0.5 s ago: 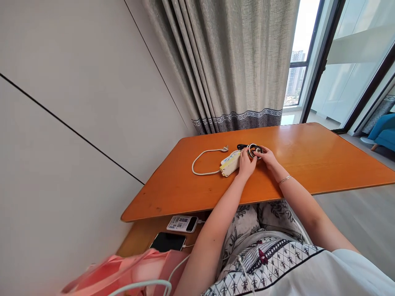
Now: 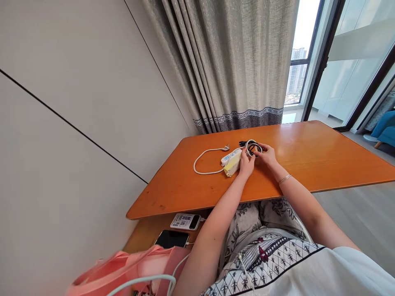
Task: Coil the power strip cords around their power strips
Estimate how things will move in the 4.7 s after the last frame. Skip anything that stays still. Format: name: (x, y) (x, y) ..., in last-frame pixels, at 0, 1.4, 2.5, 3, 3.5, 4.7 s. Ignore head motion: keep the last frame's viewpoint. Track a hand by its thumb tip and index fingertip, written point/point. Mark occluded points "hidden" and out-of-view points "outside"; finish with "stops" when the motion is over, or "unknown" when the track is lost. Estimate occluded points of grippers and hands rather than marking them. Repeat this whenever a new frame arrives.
cream-yellow power strip with black cord: (233, 166) (228, 167) (227, 168) (226, 169) (217, 169) (231, 160)
white power strip with white cord: (230, 157) (228, 154) (229, 157) (230, 157) hidden (239, 157)
left hand: (254, 155)/(247, 146) (253, 156)/(242, 145) (256, 162)/(256, 153) (255, 162)/(257, 154) (245, 154)/(247, 154) (221, 124)/(220, 130)
right hand: (253, 152)/(256, 144) (255, 155)/(255, 149) (253, 154)/(253, 146) (275, 137)/(270, 138) unknown

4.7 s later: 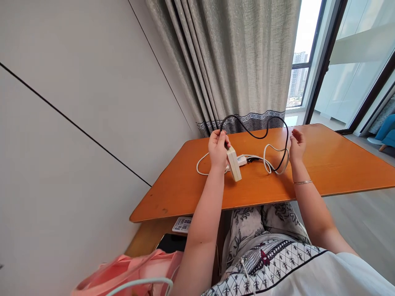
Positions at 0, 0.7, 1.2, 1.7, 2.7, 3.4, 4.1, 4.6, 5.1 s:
cream-yellow power strip with black cord: (234, 164) (246, 173) (245, 177) (253, 176) (252, 182) (255, 187) (251, 190) (252, 190) (249, 184)
left hand: (224, 128)/(223, 134) (238, 136)/(239, 146) (242, 139)/(242, 145) (250, 141)/(249, 144) (248, 147)/(247, 160) (239, 138)/(239, 158) (213, 137)/(217, 158) (225, 138)/(230, 160) (228, 139)/(232, 157)
right hand: (291, 137)/(293, 130) (268, 141)/(273, 124) (269, 143)/(268, 144) (255, 159)/(254, 158) (255, 148)/(253, 137) (261, 142)/(251, 142) (268, 143)/(263, 149) (280, 115)/(268, 101) (271, 99)/(264, 95)

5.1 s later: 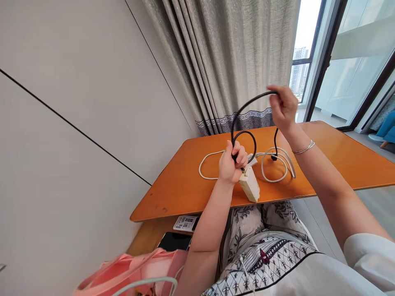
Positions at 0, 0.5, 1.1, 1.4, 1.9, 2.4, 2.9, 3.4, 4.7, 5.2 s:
cream-yellow power strip with black cord: (249, 183) (245, 179) (239, 175) (237, 179) (243, 182) (248, 189) (244, 183) (247, 188) (249, 194) (250, 195)
left hand: (227, 138)/(231, 156) (206, 137)/(211, 152) (193, 135)/(201, 151) (206, 133)/(211, 151) (219, 137)/(223, 155) (217, 138)/(221, 158) (211, 136)/(219, 157) (232, 141)/(233, 162) (250, 148)/(250, 163) (250, 148)/(247, 169)
right hand: (272, 95)/(265, 92) (271, 172)/(271, 174) (289, 139)/(287, 144) (280, 140)/(281, 142) (271, 146)/(268, 144) (262, 153)/(256, 143) (270, 172)/(259, 161) (269, 170)/(262, 170) (263, 155)/(249, 139) (259, 151)/(249, 149)

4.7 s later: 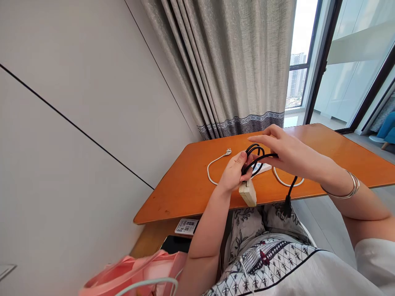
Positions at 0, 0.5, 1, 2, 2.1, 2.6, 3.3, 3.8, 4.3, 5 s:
cream-yellow power strip with black cord: (248, 193) (248, 195) (249, 196) (251, 190) (248, 190) (251, 198) (258, 196) (253, 198) (265, 175) (258, 157)
left hand: (248, 151)/(248, 165) (248, 150)/(246, 171) (249, 153)/(243, 172) (234, 155)/(240, 169) (234, 158)/(241, 169) (245, 162)/(250, 171) (261, 172)/(255, 166) (225, 147)/(233, 157) (247, 152)/(245, 163) (245, 151)/(257, 156)
right hand: (260, 157)/(247, 142) (256, 154)/(247, 151) (256, 159)/(253, 156) (261, 197)/(253, 167) (260, 204)/(250, 176) (256, 215)/(246, 197) (241, 167)/(243, 156) (255, 185)/(252, 180) (257, 184)/(252, 169) (261, 158)/(256, 156)

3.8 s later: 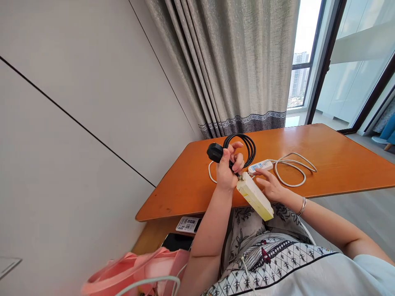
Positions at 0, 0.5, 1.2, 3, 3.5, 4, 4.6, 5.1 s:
cream-yellow power strip with black cord: (255, 197) (267, 174) (260, 156) hidden (302, 135) stops
left hand: (227, 144)/(235, 155) (248, 151)/(247, 161) (247, 149)/(259, 155) (257, 167)/(258, 167) (258, 168)/(259, 168) stops
right hand: (256, 183)/(253, 178) (259, 183)/(254, 167) (262, 157)/(257, 154) unknown

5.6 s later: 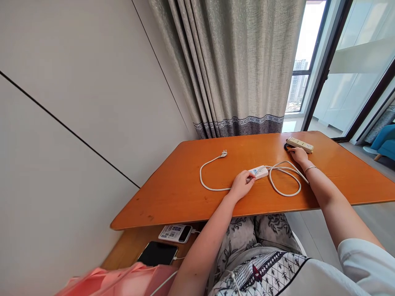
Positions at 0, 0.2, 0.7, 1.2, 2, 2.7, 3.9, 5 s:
white power strip with white cord: (257, 173) (257, 173) (257, 173) (257, 173) (257, 173) hidden (253, 183) (313, 151)
left hand: (254, 179)/(255, 179) (254, 179)/(255, 179) (255, 180)/(257, 180) (255, 181)/(257, 181) (255, 181)/(257, 181) (255, 181)/(257, 179) (239, 166)/(237, 168) (248, 151)/(258, 162)
right hand: (290, 151)/(288, 151) (290, 151)/(289, 148) (290, 151)/(292, 149) (288, 154)/(292, 150) (290, 153)/(290, 151) (298, 137)/(297, 140) (258, 185)/(251, 176) (290, 160)/(302, 137)

